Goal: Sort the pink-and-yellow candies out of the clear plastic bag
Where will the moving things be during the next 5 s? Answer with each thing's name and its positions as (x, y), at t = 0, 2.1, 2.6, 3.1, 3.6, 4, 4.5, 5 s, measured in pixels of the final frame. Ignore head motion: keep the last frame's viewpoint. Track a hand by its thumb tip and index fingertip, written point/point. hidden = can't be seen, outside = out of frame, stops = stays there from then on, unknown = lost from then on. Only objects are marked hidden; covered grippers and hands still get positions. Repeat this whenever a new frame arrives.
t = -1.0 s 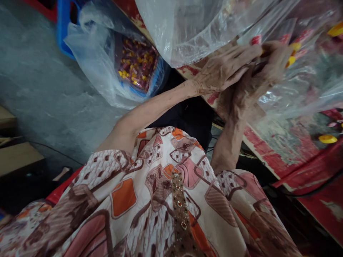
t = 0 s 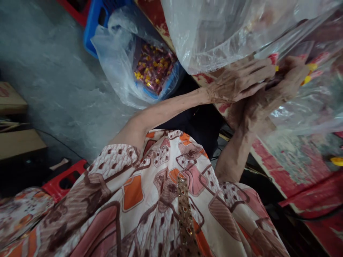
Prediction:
pink-and-yellow candy: (274, 61) hidden hidden (246, 80) (278, 80) (272, 78) (258, 77) (262, 80)

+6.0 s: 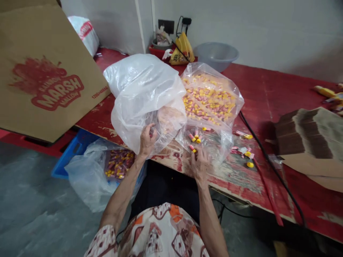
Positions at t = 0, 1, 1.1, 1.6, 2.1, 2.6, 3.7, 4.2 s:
pink-and-yellow candy: (192, 148) (204, 149) (205, 150) (204, 150) (198, 150) (202, 151) hidden hidden
pink-and-yellow candy: hidden hidden hidden (189, 138) (175, 143) stops
left hand: (155, 129)/(156, 126) (187, 136)/(191, 133) (186, 136)/(190, 134) (191, 139)/(192, 138) (195, 143)/(194, 144) (201, 149)/(200, 151) (200, 149)/(203, 149) (195, 147)/(200, 145)
right hand: (195, 150)/(193, 148) (204, 151)/(203, 149) (205, 151)/(203, 150) (206, 150)/(203, 150) (200, 151)/(200, 149) (212, 157)/(209, 153) (212, 155)/(208, 152) (199, 144)/(198, 138)

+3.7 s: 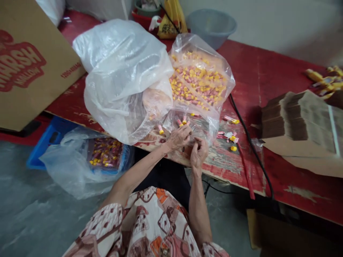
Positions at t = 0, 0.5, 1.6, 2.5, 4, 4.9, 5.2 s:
left hand: (187, 135)/(190, 135) (181, 132)/(186, 131) (183, 130)/(187, 126) (183, 128)/(187, 129) (180, 126)/(180, 121) (182, 131)/(187, 127) (188, 132)/(188, 132)
right hand: (198, 140)/(194, 138) (186, 129)/(185, 123) (193, 127)/(192, 128) (194, 127)/(189, 126) (193, 127)/(191, 125) (192, 128)/(189, 127) (192, 128)/(189, 128)

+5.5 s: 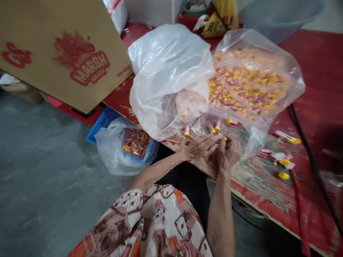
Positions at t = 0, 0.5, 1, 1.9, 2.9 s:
left hand: (216, 144)/(219, 142) (208, 147)/(217, 146) (202, 149)/(209, 148) (145, 139)/(147, 138) (186, 131)/(189, 125)

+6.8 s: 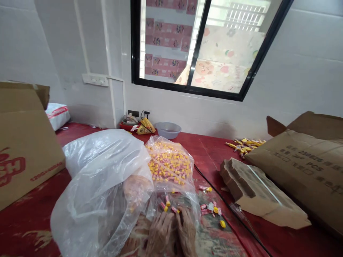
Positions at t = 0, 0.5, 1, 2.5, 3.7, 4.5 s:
pink-and-yellow candy: (175, 210) (176, 208) (177, 209) (178, 204) (176, 207) (169, 214)
left hand: (171, 221)/(169, 211) (170, 219)/(170, 210) (167, 223)/(171, 219) (125, 207)/(123, 198) (146, 210)/(143, 204) (160, 213)/(158, 213)
right hand: (171, 207)/(174, 201) (179, 207)/(173, 207) (179, 208)/(175, 207) (179, 207)/(177, 204) (178, 207)/(175, 207) (170, 213)/(171, 215)

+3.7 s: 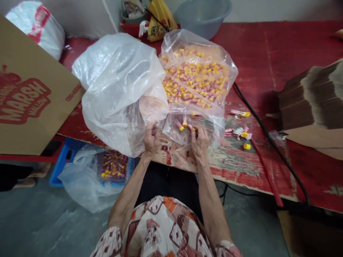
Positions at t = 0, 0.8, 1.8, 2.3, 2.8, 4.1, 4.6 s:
pink-and-yellow candy: (191, 128) (182, 132) (177, 138) (178, 137) (181, 125) hidden hidden
left hand: (158, 128)/(155, 123) (173, 131)/(171, 131) (175, 131)/(171, 133) (176, 131)/(171, 134) (183, 137)/(179, 136) unknown
right hand: (193, 128)/(190, 127) (182, 132)/(184, 133) (179, 133)/(181, 133) (179, 134)/(180, 134) (194, 125)/(193, 125) (178, 131)/(182, 110) unknown

